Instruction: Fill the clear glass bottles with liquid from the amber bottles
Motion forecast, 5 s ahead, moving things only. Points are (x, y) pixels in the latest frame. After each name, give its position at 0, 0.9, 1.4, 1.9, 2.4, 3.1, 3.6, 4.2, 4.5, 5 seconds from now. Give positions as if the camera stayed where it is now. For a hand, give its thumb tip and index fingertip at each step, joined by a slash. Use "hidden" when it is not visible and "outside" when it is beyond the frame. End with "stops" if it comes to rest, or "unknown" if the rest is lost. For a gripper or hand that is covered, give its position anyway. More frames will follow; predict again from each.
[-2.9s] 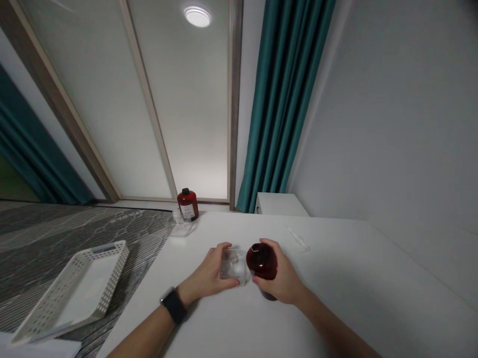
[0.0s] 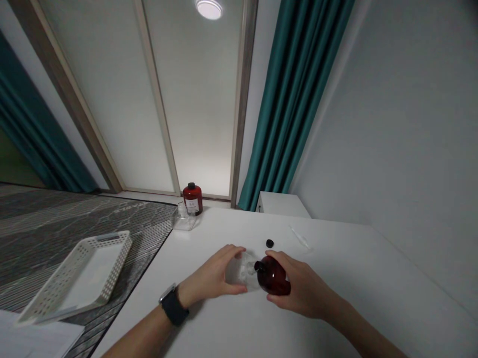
uncapped amber bottle: (273, 275) (277, 276) (278, 276) (278, 274) (279, 272) (279, 271) (281, 267) (281, 264) stops
right hand: (275, 297)/(263, 256) (280, 298)/(268, 257) (282, 300)/(266, 257) (282, 298)/(266, 254) (283, 294)/(271, 257) (284, 292)/(268, 256) (286, 289)/(266, 251) stops

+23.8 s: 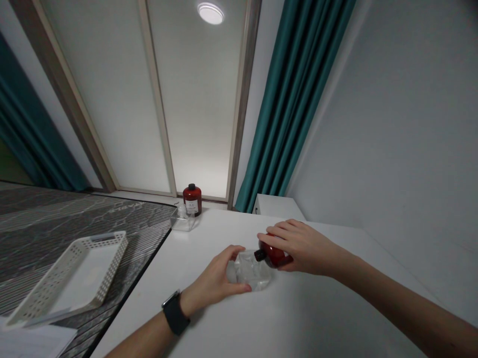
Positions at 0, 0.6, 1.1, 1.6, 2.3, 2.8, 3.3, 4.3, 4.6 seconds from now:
uncapped amber bottle: (278, 249) (277, 250) (276, 252) (277, 252) (278, 255) (268, 235) (251, 224) stops
square clear glass bottle: (249, 270) (250, 269) (250, 269) (246, 268) (245, 267) (241, 265) stops
right hand: (276, 264)/(260, 242) (277, 265)/(260, 241) (274, 270)/(259, 237) (273, 268)/(268, 232) (273, 262)/(280, 236) (266, 240)/(272, 217) (246, 226)/(256, 206) (262, 282)/(251, 247) (262, 298)/(249, 262)

